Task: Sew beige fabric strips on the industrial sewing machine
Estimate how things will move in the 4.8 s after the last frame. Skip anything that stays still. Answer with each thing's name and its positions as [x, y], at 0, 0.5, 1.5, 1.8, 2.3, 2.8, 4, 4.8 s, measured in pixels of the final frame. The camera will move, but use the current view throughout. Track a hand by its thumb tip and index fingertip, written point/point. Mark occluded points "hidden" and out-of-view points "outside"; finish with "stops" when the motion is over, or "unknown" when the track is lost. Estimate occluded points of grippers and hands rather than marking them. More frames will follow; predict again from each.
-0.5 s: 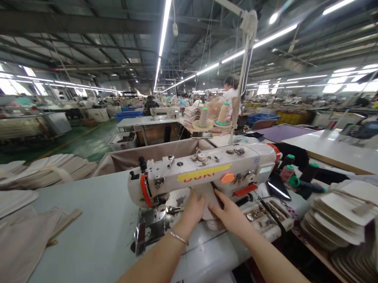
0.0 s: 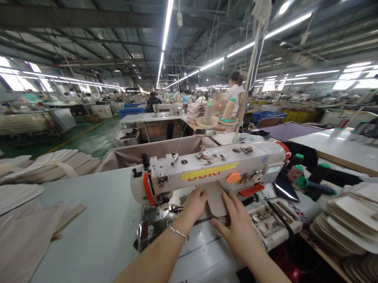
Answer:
beige rounded fabric strip: hidden [189, 243] [162, 265] [162, 266] [162, 266] [164, 255] [170, 264] [172, 266]
beige zippered fabric panel: [32, 232] [32, 232] [32, 232] [32, 232] [32, 232] hidden [108, 232] [106, 233]
left hand: [208, 192]/[206, 199] [189, 274]/outside [156, 228]/[161, 218] stops
right hand: [218, 217]/[224, 194] [204, 260]/[199, 234] [175, 248]/[168, 235] [176, 246]/[168, 233] [177, 245]/[169, 232] [169, 232]/[167, 230] [167, 227]/[159, 216] [167, 227]/[159, 217]

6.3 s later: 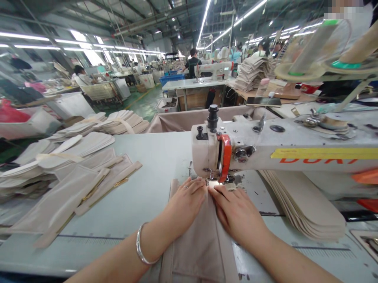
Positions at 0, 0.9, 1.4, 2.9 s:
beige rounded fabric strip: [226, 248] [223, 237] [220, 227] [212, 186]
beige zippered fabric panel: [195, 240] [191, 208] [189, 199] [185, 162]
left hand: [205, 199]/[211, 191] [217, 267]/[220, 235] [205, 247]/[216, 238] [199, 184]/[208, 186]

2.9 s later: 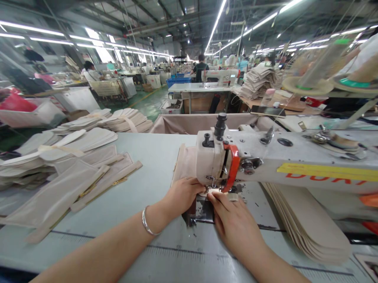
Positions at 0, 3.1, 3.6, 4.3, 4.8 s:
beige rounded fabric strip: hidden [212, 242] [209, 228] [210, 242] [210, 246]
beige zippered fabric panel: [52, 198] [52, 198] [52, 198] [166, 214] [167, 239]
left hand: [199, 190]/[207, 193] [201, 212]/[209, 198] [164, 186]/[174, 181] [122, 231]/[140, 237] [193, 189]/[195, 188]

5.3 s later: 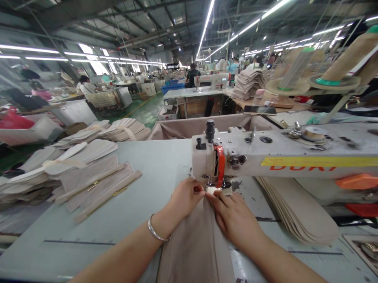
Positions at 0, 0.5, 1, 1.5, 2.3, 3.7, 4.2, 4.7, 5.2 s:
beige rounded fabric strip: [221, 250] [222, 249] [223, 252] [224, 253] [224, 253] [215, 226] [208, 207] [209, 195] [209, 192]
beige zippered fabric panel: [190, 244] [190, 242] [192, 245] [192, 244] [193, 240] [188, 199] [185, 182] [184, 171] [184, 166]
left hand: [203, 194]/[204, 194] [203, 193]/[206, 195] [203, 189]/[206, 191] [204, 190]/[206, 191] [204, 202]/[210, 197] [205, 239]/[215, 228] [202, 219]/[212, 215] [202, 197]/[209, 198] [200, 190]/[205, 193]

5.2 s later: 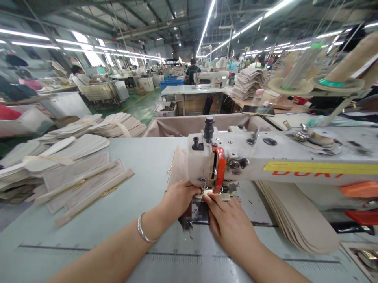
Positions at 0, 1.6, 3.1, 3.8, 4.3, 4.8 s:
stack of beige rounded fabric strips: [298, 216] [291, 213] [302, 217] [305, 220] [297, 218] [297, 218]
beige rounded fabric strip: [205, 193] hidden hidden hidden [189, 146] [189, 146]
beige zippered fabric panel: [180, 167] [174, 141] stops
beige rounded fabric strip: hidden hidden [288, 205] [275, 195] [242, 220] [211, 244]
left hand: [196, 191]/[201, 195] [188, 189]/[188, 178] [285, 228]/[282, 217] [271, 195]/[262, 203] unknown
right hand: [214, 213]/[205, 197] [298, 221]/[317, 204] [308, 228]/[305, 214] [303, 216]/[291, 210] unknown

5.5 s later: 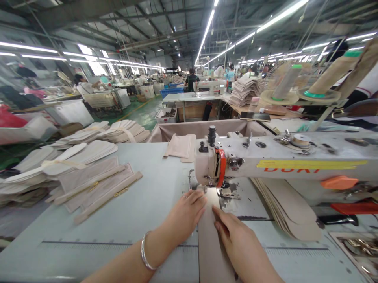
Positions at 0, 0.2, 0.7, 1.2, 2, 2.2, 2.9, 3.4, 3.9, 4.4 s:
beige rounded fabric strip: [210, 240] [209, 239] [210, 228] [211, 235] [214, 249] [221, 250] [219, 249] [221, 251] [220, 247] [219, 244]
beige zippered fabric panel: [92, 176] [92, 176] [92, 176] [136, 213] [172, 244] [193, 245] [192, 239] [193, 243] [192, 239] [191, 220]
beige zippered fabric panel: [106, 193] [106, 193] [101, 191] [163, 193] [141, 195] stops
left hand: [203, 209]/[209, 201] [204, 210]/[210, 204] [124, 189]/[128, 187] [133, 186]/[133, 170] [185, 190]/[190, 194] [199, 196]/[200, 197] [201, 191]/[201, 195] [201, 190]/[200, 193] [205, 207]/[210, 200] [204, 234]/[212, 223]
right hand: [220, 223]/[213, 208] [220, 223]/[213, 210] [215, 220]/[213, 210] [215, 209]/[210, 208] [216, 209]/[206, 200] [215, 210]/[207, 197] [215, 209]/[207, 195] [215, 210]/[207, 198] stops

